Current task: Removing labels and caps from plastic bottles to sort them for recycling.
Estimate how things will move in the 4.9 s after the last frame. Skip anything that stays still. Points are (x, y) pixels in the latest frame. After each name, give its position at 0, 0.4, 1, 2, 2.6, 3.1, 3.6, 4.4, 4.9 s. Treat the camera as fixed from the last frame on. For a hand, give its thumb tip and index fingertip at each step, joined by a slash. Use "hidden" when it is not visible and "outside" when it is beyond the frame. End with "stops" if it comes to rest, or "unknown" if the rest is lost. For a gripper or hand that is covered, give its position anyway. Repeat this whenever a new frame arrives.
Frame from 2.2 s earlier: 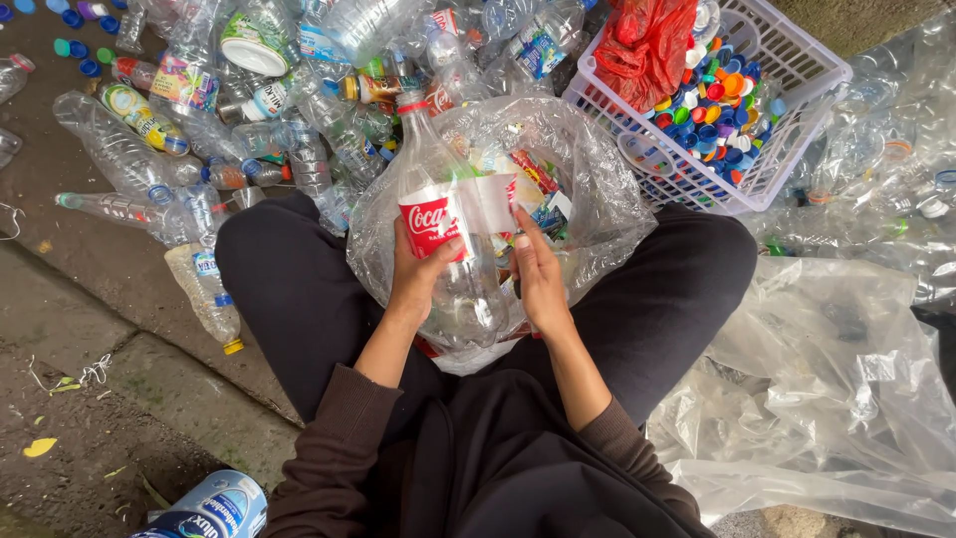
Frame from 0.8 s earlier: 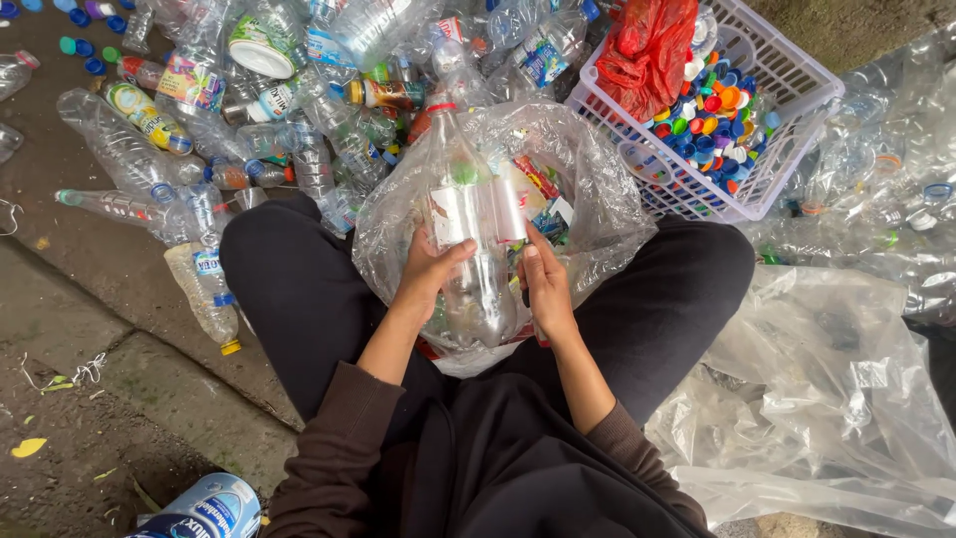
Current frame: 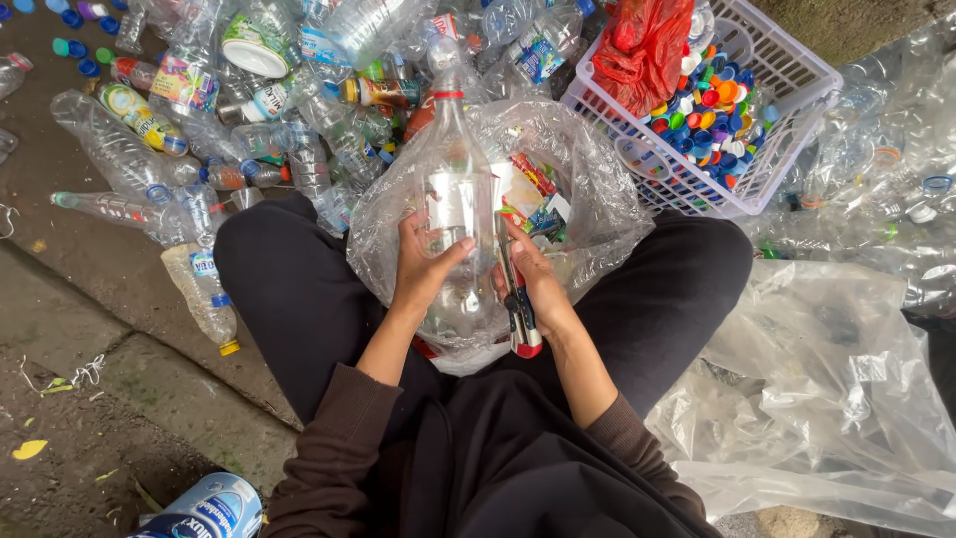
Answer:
large clear Coca-Cola bottle: (456, 214) (447, 213) (446, 214) (426, 216) (451, 223) (446, 223) (462, 228) (455, 230) (444, 223)
red and white Coca-Cola label: (471, 205) (519, 197) (521, 200) (497, 205) (492, 204) (491, 191) (532, 186) (508, 187) (509, 197)
red, white and black utility knife: (517, 299) (513, 297) (508, 297) (535, 296) hidden hidden hidden (526, 284) (538, 294)
left hand: (471, 241)/(424, 215) (472, 237)/(427, 209) (481, 238)/(427, 209) (460, 242)/(411, 216) (467, 237)/(413, 212) (480, 241)/(416, 213) (485, 258)/(432, 223) (483, 258)/(424, 228) (477, 261)/(404, 219)
right hand: (520, 243)/(504, 219) (512, 252)/(495, 220) (508, 249)/(493, 223) (535, 234)/(527, 214) (502, 265)/(489, 226) (501, 247)/(490, 220) (538, 228)/(534, 206) (526, 230)/(517, 207) (544, 239)/(521, 216)

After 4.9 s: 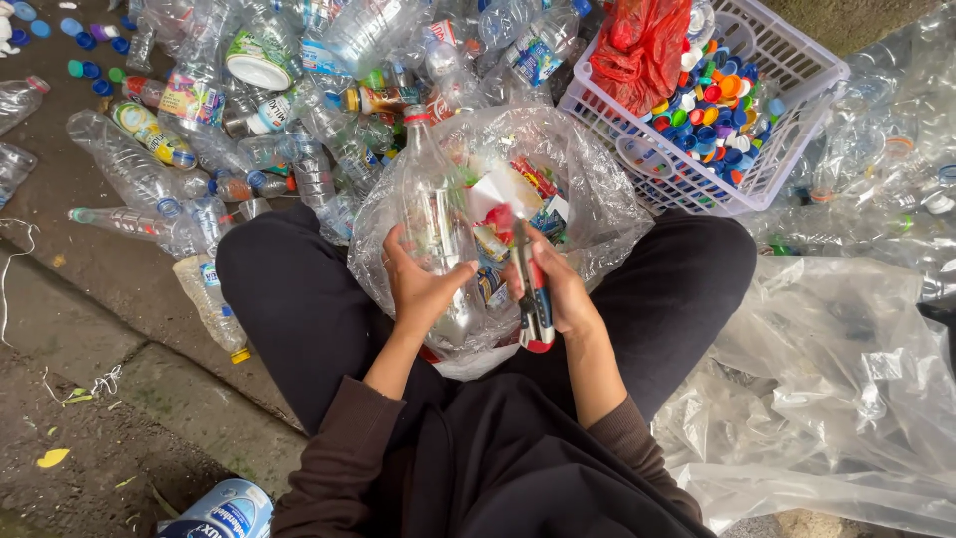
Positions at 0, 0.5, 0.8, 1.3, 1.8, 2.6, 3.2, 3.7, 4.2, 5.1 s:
large clear Coca-Cola bottle: (438, 229) (446, 228) (457, 229) (461, 231) (443, 224) (454, 227) (451, 228) (456, 220) (456, 235) (446, 234)
red and white Coca-Cola label: (500, 200) (508, 195) (511, 175) (539, 188) (500, 214) (486, 198) (506, 207) (513, 182) (525, 218) (489, 239)
left hand: (471, 265)/(398, 226) (481, 274)/(411, 221) (485, 274)/(417, 217) (490, 278)/(425, 224) (473, 265)/(403, 221) (480, 269)/(414, 222) (477, 270)/(411, 222) (486, 280)/(420, 221) (434, 252)/(456, 225) (407, 237)/(455, 224)
right hand: (536, 241)/(513, 218) (534, 237)/(518, 217) (522, 240)/(502, 221) (537, 233)/(532, 220) (548, 237)/(550, 234) (506, 231)/(497, 208) (530, 235)/(506, 218) (530, 228)/(519, 208) (516, 241)/(511, 237) (518, 249)/(509, 256)

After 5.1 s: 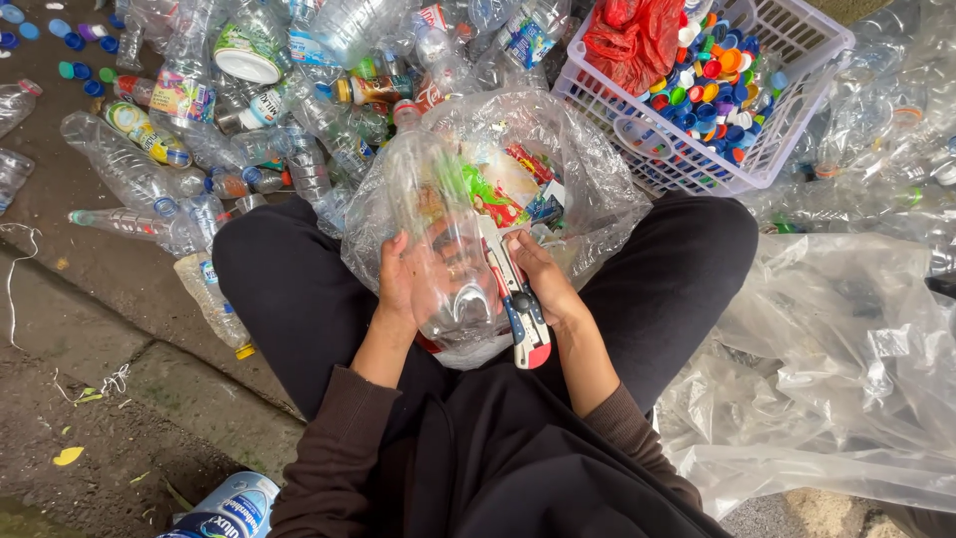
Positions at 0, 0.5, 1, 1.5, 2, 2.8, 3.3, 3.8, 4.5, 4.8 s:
large clear Coca-Cola bottle: (438, 227) (420, 223) (456, 228) (449, 205) (479, 186) (468, 234) (465, 241) (478, 249) (459, 257) (463, 255)
red, white and black utility knife: (517, 299) (538, 295) (522, 271) (539, 264) (537, 260) (532, 260) (529, 242) (540, 230) (510, 236) (505, 231)
left hand: (398, 232)/(447, 216) (387, 228)/(432, 215) (436, 235)/(457, 217) (483, 251)/(425, 195) (484, 279)/(458, 222) (474, 244)/(458, 216) (463, 237)/(446, 238) (484, 257)/(456, 205) (478, 253)/(451, 224) (478, 243)/(457, 229)
right hand: (512, 240)/(503, 248) (537, 232)/(521, 238) (502, 240)/(506, 253) (501, 263)/(509, 246) (493, 280)/(502, 256) (486, 282)/(497, 263) (488, 259)/(497, 245) (497, 251)/(504, 225) (474, 267)/(476, 226) (468, 251)/(481, 232)

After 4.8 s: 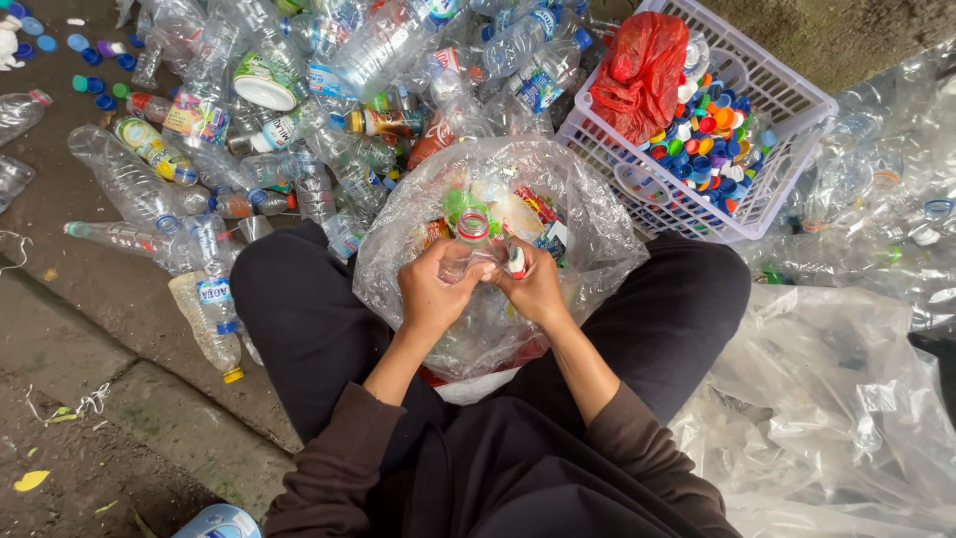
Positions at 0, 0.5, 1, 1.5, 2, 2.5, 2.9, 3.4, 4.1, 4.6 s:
large clear Coca-Cola bottle: (472, 279) (480, 260) (482, 252) (479, 251) (494, 228) (486, 219) (462, 205) (466, 211) (489, 204) (480, 232)
red, white and black utility knife: (514, 259) (542, 249) (540, 260) (531, 263) (544, 269) (525, 284) (511, 298) (528, 307) (546, 285) (543, 298)
left hand: (489, 269)/(469, 255) (475, 256)/(466, 267) (464, 257)/(458, 266) (475, 269)/(466, 264) (491, 279)/(481, 280) (469, 254)/(464, 280) (429, 239)/(443, 264) (482, 280)/(455, 253) (479, 269)/(472, 253) (459, 239)/(452, 227)
right hand: (477, 276)/(491, 258) (499, 258)/(512, 248) (504, 263)/(514, 259) (495, 274)/(503, 264) (500, 274)/(512, 268) (494, 282)/(501, 281) (470, 316)/(496, 261) (488, 303)/(503, 266) (515, 273)/(523, 269) (509, 293)/(515, 279)

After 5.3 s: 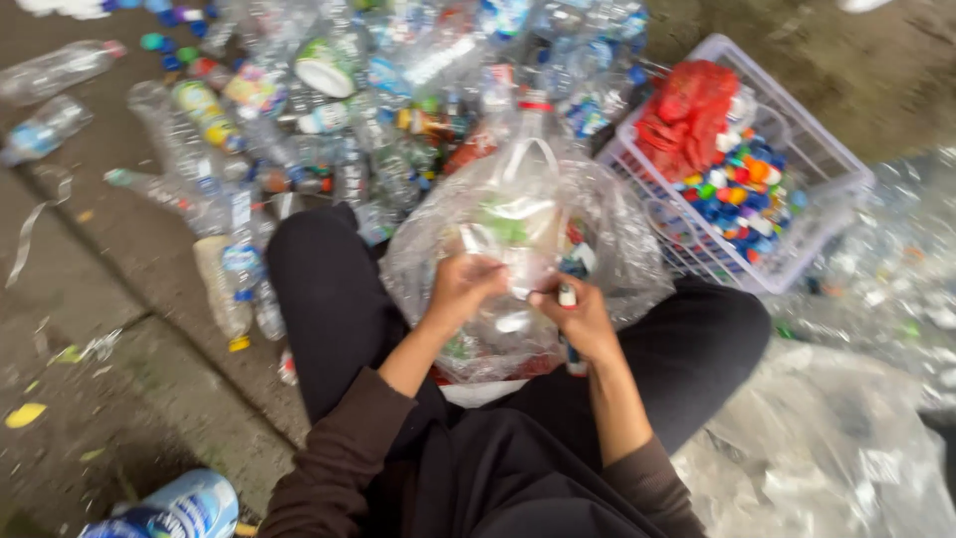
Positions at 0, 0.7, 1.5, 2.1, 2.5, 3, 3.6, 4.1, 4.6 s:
large clear Coca-Cola bottle: (518, 221) (605, 193) hidden hidden hidden hidden hidden hidden hidden
red, white and black utility knife: (569, 311) (617, 313) (831, 279) (730, 233) (728, 224) (684, 243) (608, 161) (612, 174) (646, 190)
large Aqua bottle with blue label: (456, 45) (456, 45) (456, 45) (471, 31) (474, 25) (482, 253) (526, 296) (528, 310) (530, 303)
blue bottle cap: hidden hidden hidden outside outside (643, 208) (576, 185) (571, 179) (598, 166)
left hand: (509, 280)/(502, 266) (556, 292)/(541, 225) (407, 89)/(391, 76) (434, 105)/(394, 49) (423, 106)/(386, 45) (380, 331)/(359, 240) (554, 327)/(515, 244) (547, 336)/(532, 263) (540, 326)/(531, 255)
right hand: (531, 304)/(544, 297) (601, 266)/(612, 258) (888, 276)/(852, 258) (767, 182)/(735, 184) (742, 178)/(741, 171) (669, 210)/(670, 181) (570, 176)/(600, 182) (572, 183)/(569, 170) (617, 174)/(606, 147)

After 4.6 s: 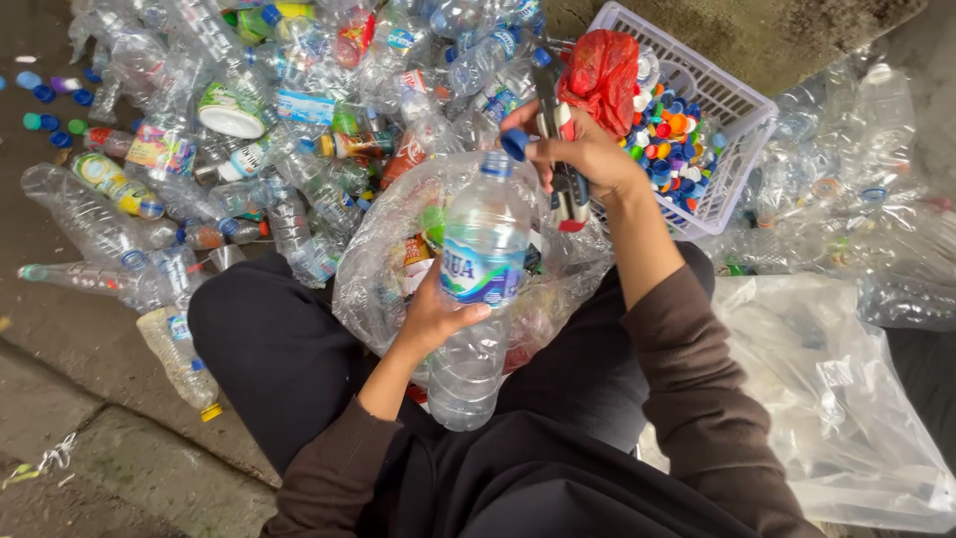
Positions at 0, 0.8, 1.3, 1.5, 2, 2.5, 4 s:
red, white and black utility knife: (560, 157) (586, 237) (561, 301) (563, 308) (510, 339) (495, 200) (483, 271)
large Aqua bottle with blue label: (480, 294) (451, 270) (397, 253) (373, 232) (376, 230) (422, 260) (442, 276)
clear plastic bag of labels: (466, 272) (466, 272) (465, 276) (456, 276) (455, 283) (468, 260) (447, 273)
left hand: (493, 315)/(468, 247) (452, 261)/(430, 232) (394, 219)/(366, 219) (378, 203)/(338, 199) (383, 211)/(349, 191) (435, 254)/(390, 214) (446, 253)/(424, 238)
right hand: (528, 147)/(512, 123) (586, 183)/(581, 197) (521, 327)/(515, 297) (531, 325)/(525, 311) (489, 367)/(478, 350) (496, 219)/(494, 177) (473, 287)/(486, 275)

